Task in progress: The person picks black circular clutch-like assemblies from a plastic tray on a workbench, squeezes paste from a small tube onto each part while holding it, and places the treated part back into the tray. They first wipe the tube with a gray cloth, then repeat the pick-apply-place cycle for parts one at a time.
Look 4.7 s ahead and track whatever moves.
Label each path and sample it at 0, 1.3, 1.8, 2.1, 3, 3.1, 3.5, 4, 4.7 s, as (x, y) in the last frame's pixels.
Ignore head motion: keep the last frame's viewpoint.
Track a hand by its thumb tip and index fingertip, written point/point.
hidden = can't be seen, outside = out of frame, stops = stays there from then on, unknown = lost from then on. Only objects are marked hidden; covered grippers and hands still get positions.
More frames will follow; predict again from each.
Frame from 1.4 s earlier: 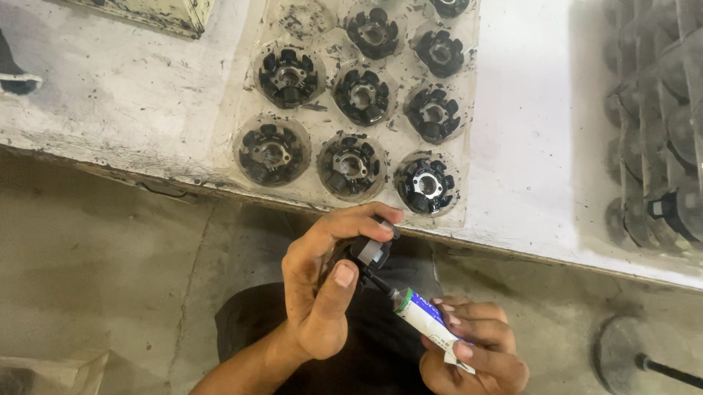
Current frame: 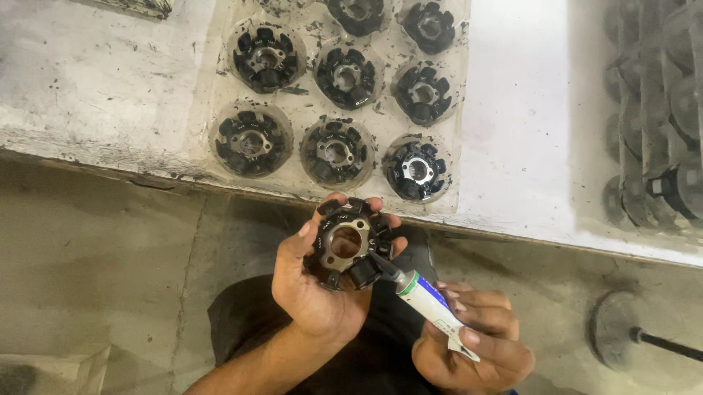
white paste tube: (428, 304) (429, 296) (430, 283) (426, 275) (422, 272) (410, 286) (417, 317) (410, 321) (417, 326)
black circular assembly: (348, 244) outside outside stops
black circular assembly: hidden outside outside outside (331, 211) (326, 225) (345, 262) (350, 264) (341, 265)
left hand: (303, 226)/(342, 197) outside outside outside (285, 221)/(340, 157) (285, 236)/(332, 161) (325, 278)/(352, 239) (334, 277)/(362, 238) (314, 263)/(345, 234)
right hand: (435, 311)/(482, 330) (440, 310)/(472, 308) (437, 293)/(467, 293) (437, 289)/(462, 288) (435, 290)/(453, 274) (424, 299)/(448, 290) (427, 326)/(462, 338) (417, 331)/(452, 351) (417, 332)/(461, 354)

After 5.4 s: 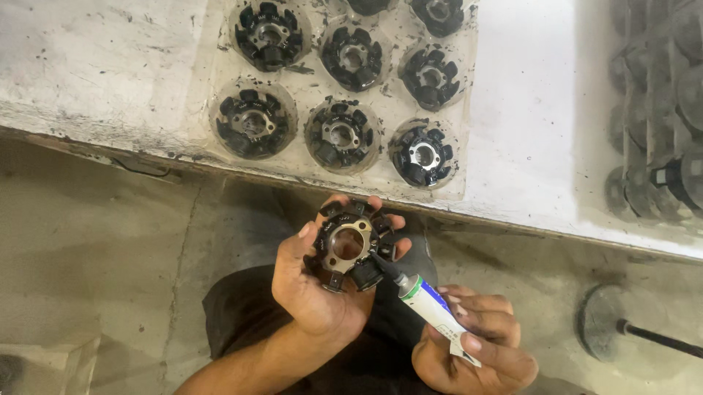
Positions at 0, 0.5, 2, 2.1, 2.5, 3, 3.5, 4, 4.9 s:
white paste tube: (429, 306) (432, 303) (463, 264) (461, 261) (452, 273) (478, 259) (457, 282) (439, 302) (435, 309)
black circular assembly: (348, 245) (349, 240) hidden outside outside outside outside hidden hidden
black circular assembly: (369, 4) (369, 4) (369, 4) (369, 4) outside (397, 199) (358, 191) (379, 236) (380, 235)
right hand: (432, 315)/(480, 337) (438, 309)/(481, 324) (469, 276)/(498, 278) (467, 274)/(497, 275) (464, 288)/(491, 287) (490, 279)/(511, 264) (465, 298)/(494, 292) (445, 314)/(485, 320) (439, 317)/(483, 334)

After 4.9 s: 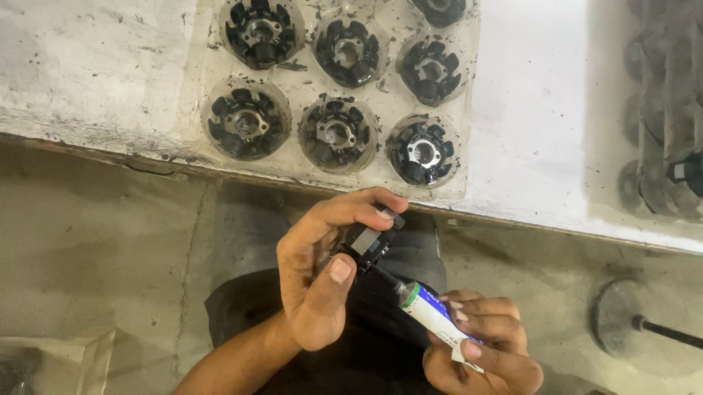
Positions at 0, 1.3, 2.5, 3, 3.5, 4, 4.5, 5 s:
white paste tube: (429, 313) (436, 300) (488, 277) (481, 261) (489, 252) (442, 272) (423, 308) (422, 312)
black circular assembly: (366, 241) (356, 234) (323, 94) outside outside stops
black circular assembly: hidden hidden hidden hidden outside (351, 177) (360, 241) (362, 244)
left hand: (347, 259)/(378, 226) (311, 212)/(355, 194) (295, 51)/(325, 53) outside outside (312, 181)/(347, 128) (342, 268)/(364, 227) (348, 259)/(370, 220)
right hand: (435, 320)/(477, 340) (448, 313)/(491, 325) (497, 290)/(527, 295) (490, 271)/(521, 273) (502, 265)/(522, 260) (452, 284)/(481, 287) (422, 313)/(463, 332) (432, 320)/(458, 336)

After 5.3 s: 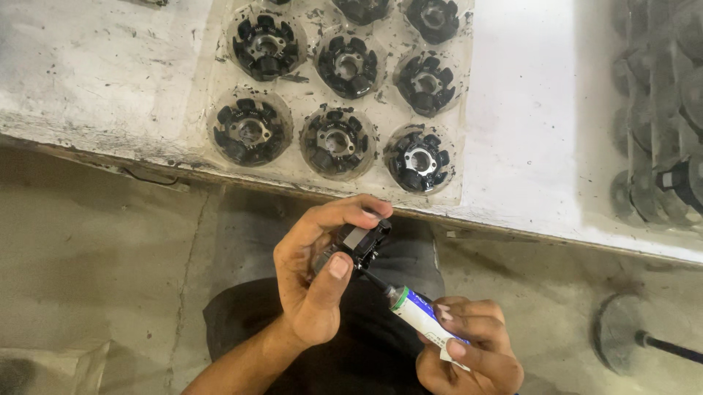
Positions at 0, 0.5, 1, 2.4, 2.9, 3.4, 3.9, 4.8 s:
white paste tube: (420, 317) (425, 317) (428, 304) (436, 269) (427, 273) (462, 285) (448, 270) (423, 304)
black circular assembly: (357, 246) (346, 247) (350, 241) hidden hidden outside stops
black circular assembly: (433, 18) (433, 18) (433, 18) (433, 18) (433, 18) (428, 13) (330, 186) (362, 225)
left hand: (343, 258)/(365, 224) (301, 240)/(342, 210) (302, 226)/(343, 197) unknown
right hand: (432, 328)/(459, 339) (428, 320)/(473, 340) (434, 309)/(476, 323) (443, 277)/(469, 276) (430, 283)/(461, 281) (471, 291)/(497, 296) (454, 283)/(480, 284) (426, 311)/(464, 325)

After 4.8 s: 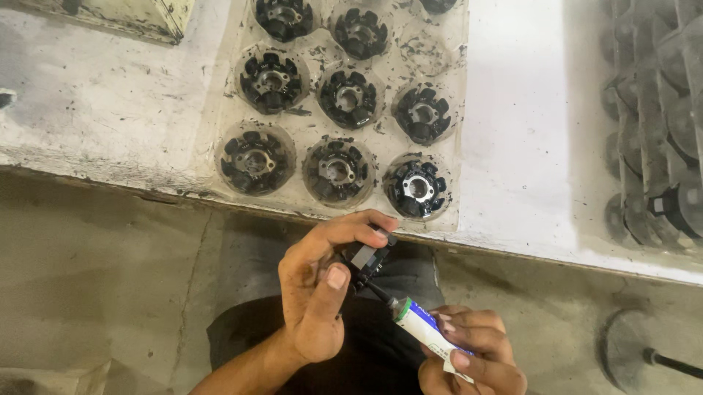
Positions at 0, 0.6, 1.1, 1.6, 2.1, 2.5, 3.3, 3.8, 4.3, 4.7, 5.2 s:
white paste tube: (424, 329) (422, 327) (431, 318) (429, 313) (429, 313) (454, 311) (516, 220) (488, 218) (489, 220) (496, 224) (445, 262)
black circular assembly: (364, 258) (360, 262) (343, 256) (353, 257) (352, 255) (342, 251) (407, 84) (421, 64) (427, 46) stops
black circular assembly: (437, 4) hidden hidden hidden hidden hidden hidden hidden outside (383, 166) (382, 257)
left hand: (343, 267)/(373, 238) (334, 253)/(367, 227) (291, 246)/(333, 210) (309, 236)/(352, 215) (308, 234)/(351, 216) (300, 225)/(343, 210) (392, 46)/(404, 55) (429, 17)/(423, 13) (469, 2)/(452, 0) (408, 198)/(379, 170) (393, 304)/(350, 211)
right hand: (427, 336)/(464, 352) (428, 331)/(464, 349) (432, 322)/(480, 334) (435, 318)/(476, 331) (435, 322)/(473, 329) (462, 321)/(499, 324) (521, 230)/(542, 234) (493, 226)/(519, 234) (492, 229)/(518, 237) (504, 232)/(523, 230) (458, 277)/(473, 263)

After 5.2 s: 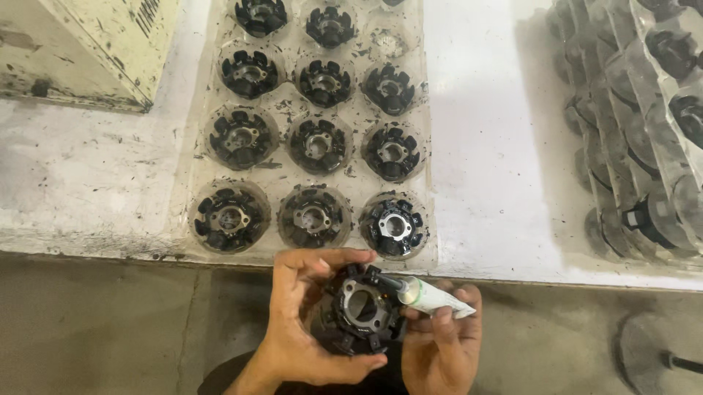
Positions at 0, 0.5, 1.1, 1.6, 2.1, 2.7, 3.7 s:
white paste tube: (431, 298) (416, 312) (417, 347) (408, 356) (409, 354) (413, 352) (423, 345)
black circular assembly: (360, 308) (344, 275) (326, 297) (336, 297) (335, 295) (329, 293) (338, 293)
left hand: (376, 356)/(323, 265) (301, 275)/(326, 232) (292, 312)/(330, 271) (304, 304)/(343, 270) (306, 292)/(345, 262) (283, 287)/(322, 252) (296, 274)/(334, 252)
right hand: (445, 314)/(459, 296) (431, 323)/(443, 304) (426, 358)/(461, 361) (409, 359)/(447, 375) (414, 357)/(449, 376) (416, 355)/(455, 368) (423, 346)/(471, 361)

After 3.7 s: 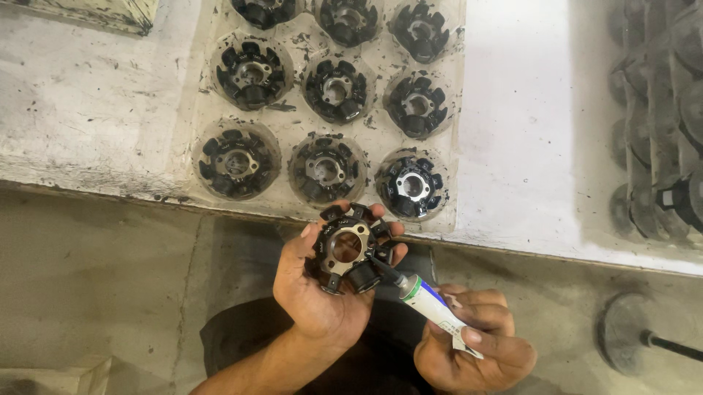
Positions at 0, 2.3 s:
white paste tube: (433, 307) (454, 248)
black circular assembly: (348, 248) outside
left hand: (306, 225)/(347, 205) outside
right hand: (433, 308)/(482, 326) (457, 254)/(481, 261)

